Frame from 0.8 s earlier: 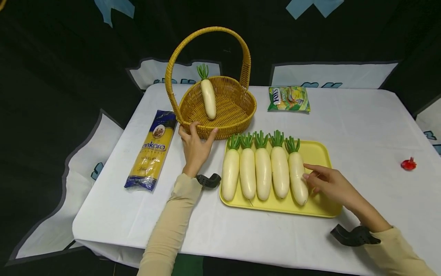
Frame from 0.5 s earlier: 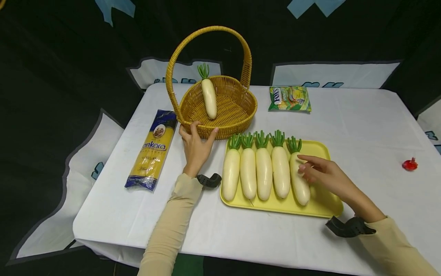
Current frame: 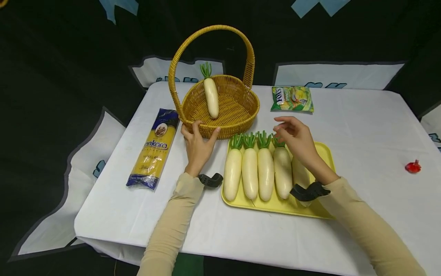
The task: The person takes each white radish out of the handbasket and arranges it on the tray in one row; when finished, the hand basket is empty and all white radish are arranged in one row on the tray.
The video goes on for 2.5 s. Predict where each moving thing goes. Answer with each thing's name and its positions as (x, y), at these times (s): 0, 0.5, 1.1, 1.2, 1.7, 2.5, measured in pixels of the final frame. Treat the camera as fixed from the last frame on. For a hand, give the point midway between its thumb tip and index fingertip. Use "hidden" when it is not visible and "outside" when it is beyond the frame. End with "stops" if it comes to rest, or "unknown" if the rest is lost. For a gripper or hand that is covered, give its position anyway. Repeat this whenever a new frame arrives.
white radish with green top: (212, 97) (212, 97) (211, 95) (210, 94) (211, 94) (225, 85)
right hand: (270, 123) (227, 88) (204, 93) (205, 96) (207, 100) (223, 87)

